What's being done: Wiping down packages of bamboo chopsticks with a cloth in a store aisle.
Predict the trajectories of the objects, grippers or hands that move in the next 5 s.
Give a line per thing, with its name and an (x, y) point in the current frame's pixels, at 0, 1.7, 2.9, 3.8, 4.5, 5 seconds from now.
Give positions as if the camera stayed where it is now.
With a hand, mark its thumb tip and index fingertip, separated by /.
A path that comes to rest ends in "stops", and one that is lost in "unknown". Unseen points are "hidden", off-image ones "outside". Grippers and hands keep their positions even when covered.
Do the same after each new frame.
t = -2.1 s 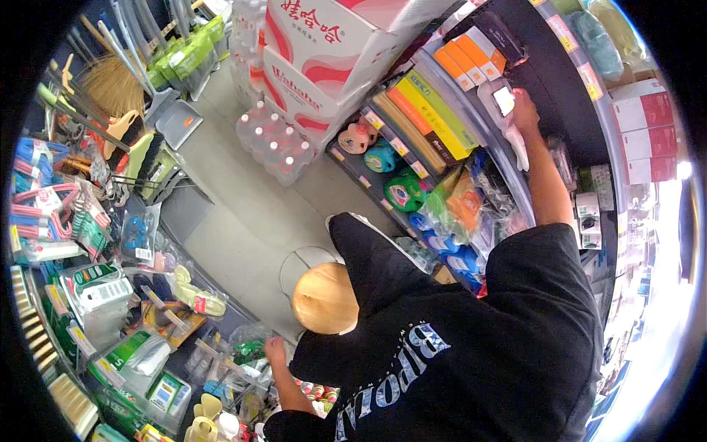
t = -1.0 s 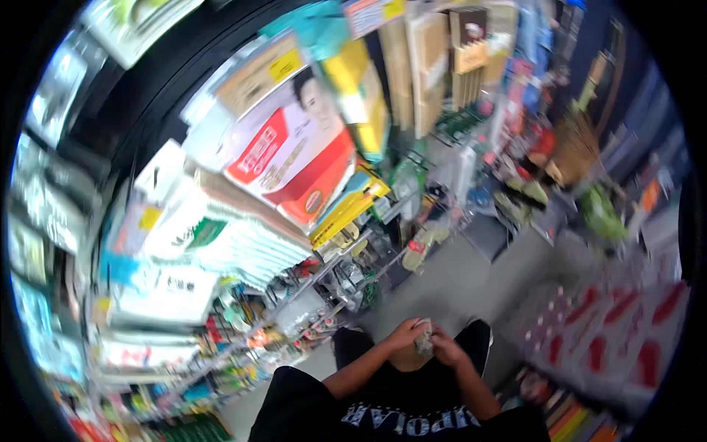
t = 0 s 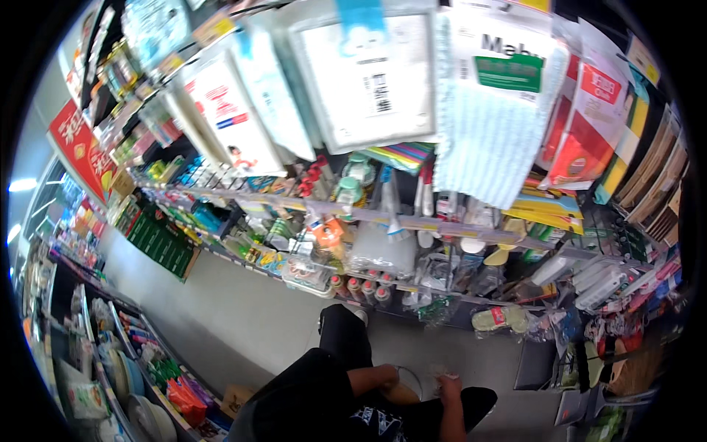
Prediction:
off-white fluffy cloth: (439, 381) (404, 404) (521, 388) outside outside outside
pack of bamboo chopsticks: (654, 182) (654, 182) (654, 182) (633, 145) (651, 144) (647, 202)
left hand: (380, 387)/(384, 380) (401, 402)/(403, 393) (528, 358)/(534, 347) (678, 181)/(663, 143) unknown
right hand: (439, 372)/(444, 368) (431, 386)/(415, 391) (531, 384)/(521, 363) outside/(553, 430) outside/(541, 436) outside

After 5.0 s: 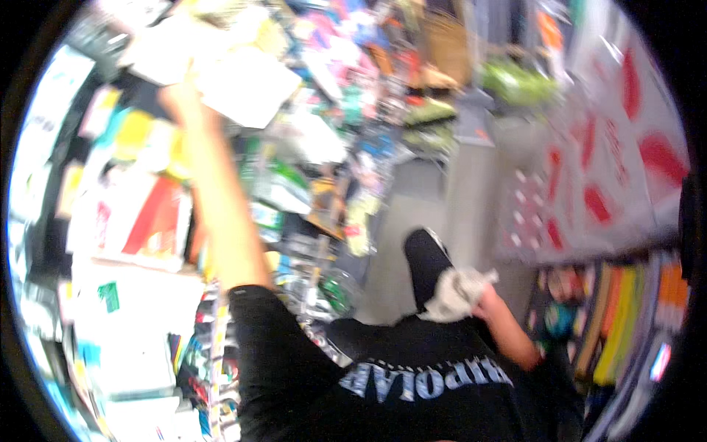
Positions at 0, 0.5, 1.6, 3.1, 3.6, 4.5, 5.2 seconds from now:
off-white fluffy cloth: (457, 293) (464, 251) (528, 210) (398, 246) (389, 230) (438, 235) (432, 241)
pack of bamboo chopsticks: (237, 80) (378, 181) (393, 278) (396, 227) (391, 241) (414, 251) (411, 252)
left hand: (191, 56)/(189, 64) (372, 182)/(362, 155) (384, 267)/(380, 259) (404, 268)/(397, 253) (390, 261)/(383, 245) (409, 255)/(407, 238) (403, 255)/(401, 236)
right hand: (465, 276)/(454, 271) (479, 230)/(454, 228) (523, 213)/(524, 213) (392, 268)/(388, 249) (387, 235)/(387, 216) (435, 235)/(431, 222) (425, 252)/(426, 227)

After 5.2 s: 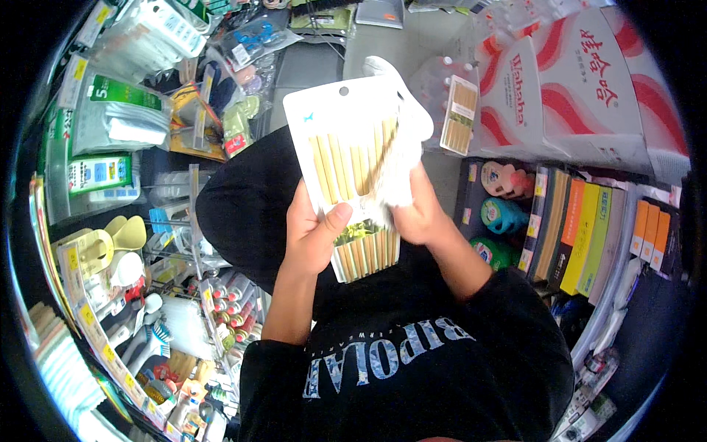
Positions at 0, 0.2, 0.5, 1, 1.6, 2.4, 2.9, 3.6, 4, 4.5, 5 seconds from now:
off-white fluffy cloth: (398, 160) (369, 138) (347, 229) (414, 146) (340, 192) (361, 220) (393, 210) (409, 198) (392, 180) (369, 180) (373, 208)
pack of bamboo chopsticks: (348, 182) (332, 175) (226, 161) (306, 175) (332, 267) (281, 202) (334, 225) (351, 219) (356, 229) (322, 193) (274, 179)
left hand: (341, 197)/(327, 153) (313, 183)/(301, 146) (196, 158)/(193, 123) (202, 213)/(200, 183) (341, 243)/(352, 220) (262, 210)/(252, 165) (341, 260)/(320, 213) (355, 256)/(335, 206) (357, 229)/(347, 192) (290, 177)/(280, 149) (223, 157)/(224, 139)
right hand: (383, 184)/(381, 132) (367, 171)/(355, 123) (354, 239)/(332, 203) (408, 151)/(395, 125) (358, 198)/(335, 195) (358, 233)/(337, 214) (375, 238)/(365, 183) (380, 231)/(374, 187) (394, 191)/(378, 171) (367, 196)/(354, 190) (370, 214)/(363, 208)

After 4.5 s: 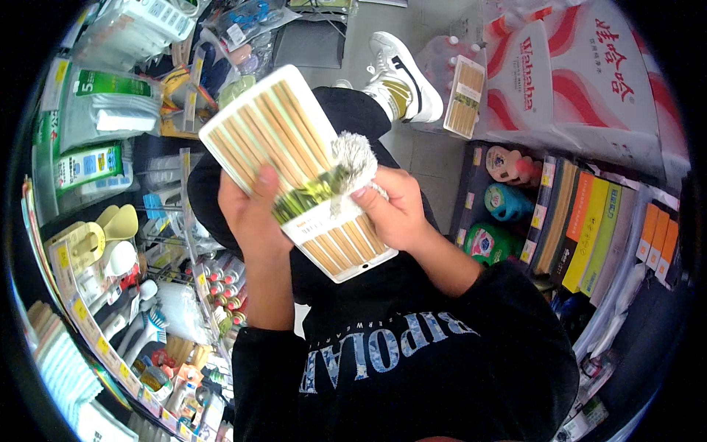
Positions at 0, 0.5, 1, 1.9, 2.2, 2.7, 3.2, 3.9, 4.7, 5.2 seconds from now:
off-white fluffy cloth: (353, 164) (361, 195) (368, 167) (407, 69) (408, 112) (436, 107) (420, 118) (425, 150) (435, 141) (443, 123)
pack of bamboo chopsticks: (300, 179) (252, 164) (262, 158) (346, 205) (344, 199) (370, 199) (364, 208) (375, 223) (337, 198) (362, 191)
left hand: (262, 164)/(254, 132) (195, 144)/(199, 125) (207, 158)/(205, 135) (288, 219)/(363, 167) (288, 211)/(364, 167) (311, 212)/(386, 170) (301, 208)/(385, 171) (338, 223)/(402, 190) (271, 209)/(368, 173) (297, 204)/(384, 167)
right hand: (351, 182)/(337, 176) (358, 202)/(349, 194) (369, 170)/(364, 148) (442, 65)/(417, 44) (424, 129)/(404, 92) (471, 86)/(434, 91) (489, 134)/(416, 109) (423, 125)/(408, 132) (451, 133)/(424, 106) (434, 111)/(414, 114)

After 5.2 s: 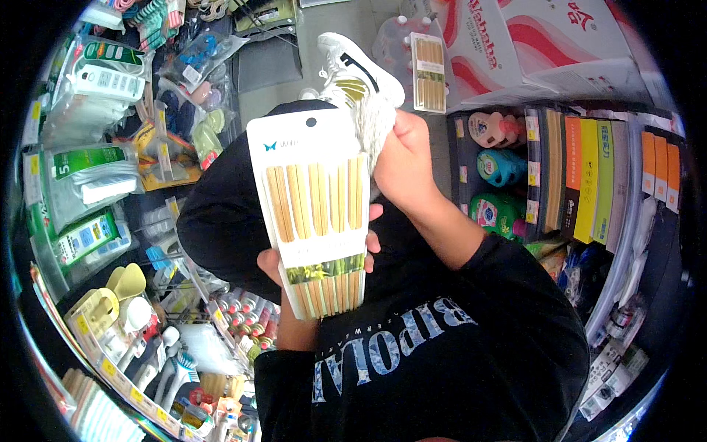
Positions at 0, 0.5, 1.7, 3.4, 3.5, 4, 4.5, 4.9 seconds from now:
off-white fluffy cloth: (376, 124) (383, 115) (300, 239) (360, 50) (319, 122) (283, 154) (387, 124) (401, 144)
pack of bamboo chopsticks: (315, 215) (282, 195) (297, 152) (339, 192) (335, 189) (328, 210) (295, 224) (330, 242)
left hand: (254, 245)/(335, 184) (221, 226)/(267, 163) (247, 192)/(283, 136) (276, 197)/(322, 162) (271, 194)/(317, 159) (272, 205)/(315, 174) (254, 230)/(266, 205) (305, 213)/(313, 208)
right hand: (362, 114)/(343, 125) (396, 72)/(371, 72) (314, 258)/(290, 223) (359, 59)/(345, 46) (345, 151)/(317, 142) (327, 172)/(296, 160) (388, 112)/(380, 111) (396, 123)/(397, 123)

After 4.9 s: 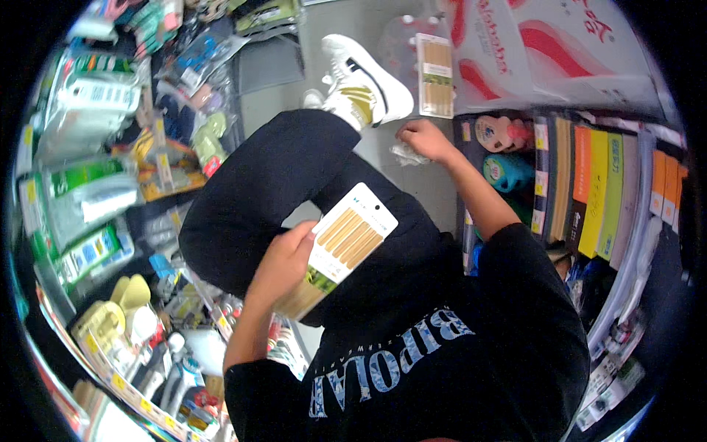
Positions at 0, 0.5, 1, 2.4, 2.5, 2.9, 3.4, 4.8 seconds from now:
off-white fluffy cloth: (408, 152) (444, 117) (443, 121) (263, 18) (271, 11) (265, 39) (277, 87) (314, 23)
pack of bamboo chopsticks: (435, 75) (444, 68) (437, 73) (224, 117) (239, 121) (232, 117) (230, 124) (220, 111)
left hand: (310, 231)/(318, 224) (330, 232)/(312, 207) (288, 157)/(293, 140) (171, 129)/(202, 88) (200, 122)/(217, 87) (213, 125)/(214, 86) (214, 119)/(212, 90) (208, 124)/(200, 87)
right hand: (403, 132)/(404, 131) (449, 98)/(445, 107) (457, 103)/(458, 105) (245, 16)/outside outside (242, 3)/(243, 9) (249, 65)/(251, 70) outside/(299, 2)

